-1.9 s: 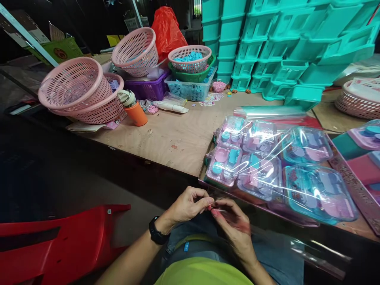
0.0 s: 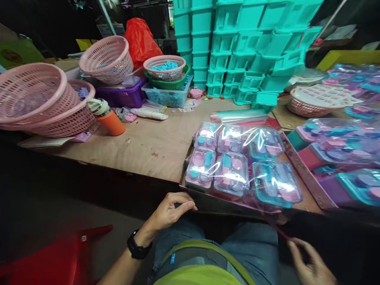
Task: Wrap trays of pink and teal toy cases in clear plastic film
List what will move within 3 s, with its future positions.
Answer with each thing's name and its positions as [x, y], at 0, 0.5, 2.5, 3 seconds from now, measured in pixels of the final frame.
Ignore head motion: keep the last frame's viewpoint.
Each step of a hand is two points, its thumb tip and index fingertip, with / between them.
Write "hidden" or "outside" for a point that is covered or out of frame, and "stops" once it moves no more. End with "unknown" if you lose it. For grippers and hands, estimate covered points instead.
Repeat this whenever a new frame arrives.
clear plastic film sheet: [237, 210] [235, 210] [234, 184] [233, 180]
left hand: [196, 202]/[198, 212] [196, 205]/[195, 215] [192, 196]/[192, 203] [188, 192]/[189, 199]
right hand: [283, 244]/[283, 245] [302, 249]/[300, 251] [268, 224]/[269, 225] [269, 216]/[269, 219]

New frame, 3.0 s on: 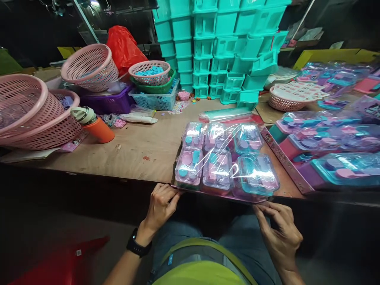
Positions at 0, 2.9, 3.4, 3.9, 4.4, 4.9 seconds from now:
tray of pink and teal toy cases: [224, 161] [188, 159] [185, 161] [185, 152] [185, 149] [183, 146]
clear plastic film sheet: [221, 176] [190, 154] [190, 153] [188, 143] [188, 141] [185, 139]
right hand: [255, 206]/[255, 209] [226, 171]/[219, 159] [227, 148]/[221, 138] [225, 160]/[224, 155] [225, 163]/[223, 161] [220, 165]/[220, 165]

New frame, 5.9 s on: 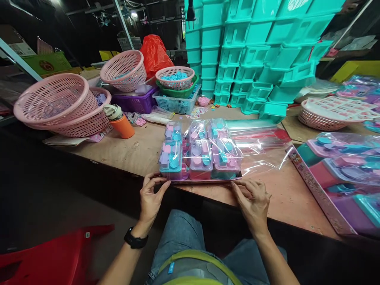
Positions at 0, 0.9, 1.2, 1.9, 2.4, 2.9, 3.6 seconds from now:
left hand: [169, 182]/[167, 181] [171, 180]/[167, 182] [171, 181]/[167, 182] [171, 180]/[167, 182] [171, 180]/[167, 182] [169, 183]/[166, 184] [159, 177]/[161, 176]
right hand: [232, 185]/[233, 184] [238, 195]/[239, 200] [238, 199]/[241, 205] [235, 186]/[236, 189] [233, 185]/[235, 186] [235, 176]/[236, 167] [236, 177]/[235, 170]

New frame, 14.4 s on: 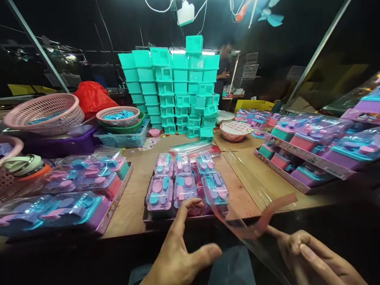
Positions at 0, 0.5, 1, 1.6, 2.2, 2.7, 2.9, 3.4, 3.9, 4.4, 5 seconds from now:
clear plastic film sheet: [251, 245] [258, 243] [234, 243] [220, 230] [220, 241] [214, 245] [212, 244] [212, 244] [209, 245] [209, 247] [206, 252]
left hand: [214, 245]/[201, 199] [228, 248]/[225, 213] [206, 202]/[212, 207] [189, 194]/[192, 194] [197, 205]/[191, 212] [196, 208]/[191, 201] [197, 207]/[193, 209] [196, 206]/[198, 207] [194, 208]/[193, 208] [194, 207]/[196, 211] [194, 210]/[194, 215]

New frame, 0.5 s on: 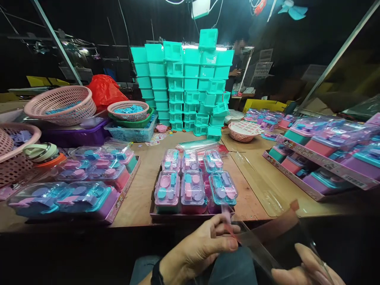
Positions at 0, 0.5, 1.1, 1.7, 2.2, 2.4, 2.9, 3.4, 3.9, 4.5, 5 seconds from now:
clear plastic film sheet: [270, 247] [242, 244] [229, 230] [230, 241] [224, 244] [223, 244] [223, 244] [219, 245] [219, 246] [216, 251] [215, 251]
left hand: [239, 249]/[233, 214] [217, 202]/[222, 207] [199, 191]/[202, 192] [208, 204]/[202, 209] [206, 206]/[200, 198] [206, 205]/[203, 207] [206, 205]/[208, 205] [204, 206]/[202, 206] [204, 205]/[205, 209] [204, 208]/[203, 212] [203, 206]/[203, 212]

